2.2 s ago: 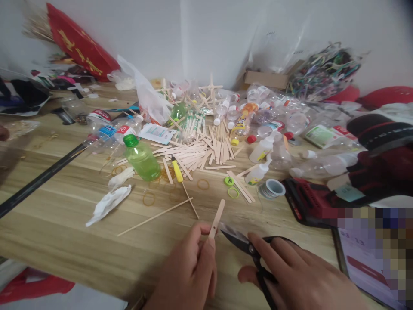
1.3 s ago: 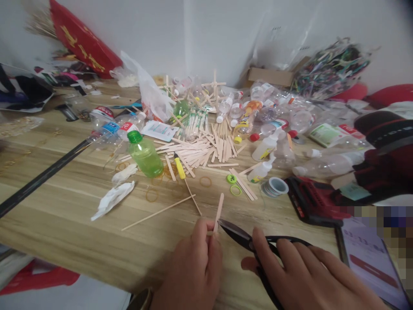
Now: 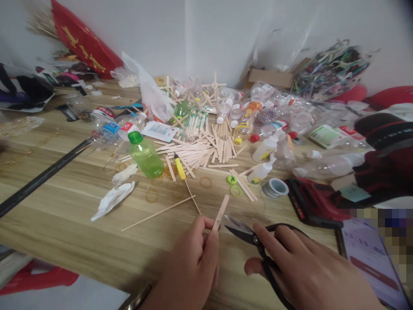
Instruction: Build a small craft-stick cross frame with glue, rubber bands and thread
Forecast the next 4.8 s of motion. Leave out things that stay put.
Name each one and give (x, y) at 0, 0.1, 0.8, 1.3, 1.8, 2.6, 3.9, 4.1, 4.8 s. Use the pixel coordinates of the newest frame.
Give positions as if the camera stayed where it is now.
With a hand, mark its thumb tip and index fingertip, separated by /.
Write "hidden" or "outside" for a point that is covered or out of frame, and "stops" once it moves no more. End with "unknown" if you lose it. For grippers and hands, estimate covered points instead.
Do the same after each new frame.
black scissors: (257, 241) (257, 244) (254, 246) (252, 248) (260, 250) (257, 252) (265, 256) stops
flat craft stick with a hole: (218, 220) (218, 221) (220, 223) (217, 225) (221, 224) (222, 226) (225, 235) (224, 233) (221, 226)
left hand: (218, 227)/(221, 240) (218, 227)/(221, 240) (220, 232)/(222, 238) (218, 230)/(222, 244) (219, 232)/(223, 243) (217, 234)/(221, 245) (217, 243)/(225, 253) (217, 242)/(223, 256) (222, 231)/(225, 254)
right hand: (255, 260)/(255, 229) (255, 263)/(255, 233) (256, 255)/(257, 233) (253, 261)/(251, 241) (257, 270)/(259, 240) (257, 273)/(255, 246) (274, 275)/(265, 252) (268, 277)/(258, 257) unknown

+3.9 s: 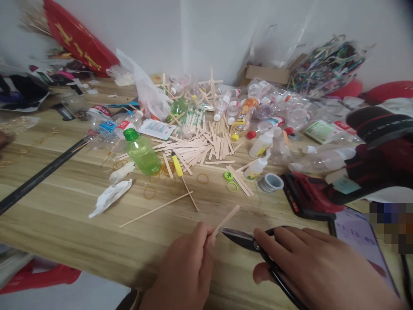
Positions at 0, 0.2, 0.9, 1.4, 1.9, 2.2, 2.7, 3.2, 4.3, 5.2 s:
black scissors: (257, 245) (253, 246) (255, 247) (256, 247) (252, 249) (258, 255) (252, 246) (250, 245) (259, 247) (262, 227)
flat craft stick with a hole: (219, 226) (218, 225) (216, 219) (221, 220) (220, 221) (220, 225) (219, 222) (215, 220) (218, 226) (219, 238)
left hand: (211, 234)/(219, 244) (211, 233)/(217, 246) (216, 223)/(219, 245) (218, 232)/(216, 256) (214, 233)/(219, 250) (215, 233)/(220, 251) (218, 230)/(224, 239) (215, 228)/(220, 241) (215, 231)/(222, 247) (199, 222)/(202, 236)

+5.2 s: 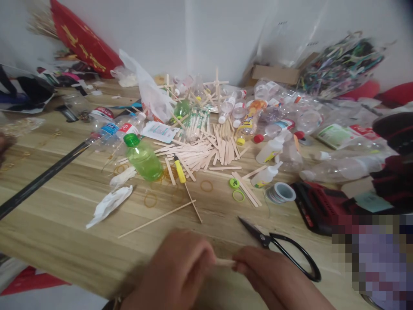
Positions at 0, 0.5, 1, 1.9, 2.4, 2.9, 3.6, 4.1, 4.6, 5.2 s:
flat craft stick with a hole: (226, 263) (243, 233) (246, 247) (247, 279) (252, 293) (251, 273) (247, 271) (238, 256) (251, 304) (247, 300)
skewer and craft-stick cross: (183, 207) (183, 207) (237, 259) (245, 301) outside (246, 302) (241, 294) (237, 276) outside outside
left hand: (203, 244)/(207, 260) (185, 210)/(189, 218) (225, 256)/(223, 286) (211, 298)/outside outside (202, 304)/outside (197, 298)/(218, 307) (200, 277)/(213, 286) outside outside
right hand: (242, 255)/(236, 270) (250, 237)/(244, 253) (252, 244)/(247, 253) (250, 290)/(243, 309) (257, 305)/outside (247, 295)/outside (251, 298)/outside (248, 281)/outside outside outside

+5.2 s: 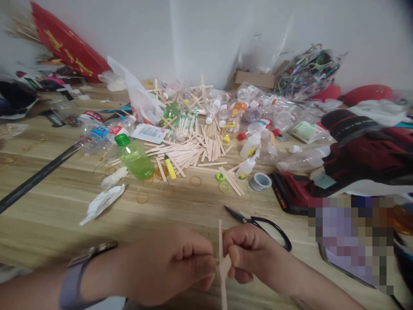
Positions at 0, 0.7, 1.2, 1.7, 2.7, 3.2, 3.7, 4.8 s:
flat craft stick with a hole: (226, 263) (226, 255) (215, 254) (210, 244) (254, 207) stops
skewer and craft-stick cross: (219, 261) (221, 257) (209, 254) (199, 248) (174, 235) (198, 222) (189, 208) (196, 210)
left hand: (218, 264)/(205, 302) (218, 256)/(207, 290) (198, 261)/(201, 282) (192, 252)/(186, 275) (169, 236)/(171, 246) (180, 228)/(195, 232) (181, 194)/(182, 198) (182, 212)/(187, 221)
right hand: (228, 255)/(229, 274) (230, 245)/(229, 265) (220, 260)/(227, 293) (212, 249)/(216, 282) outside/(189, 270) unknown

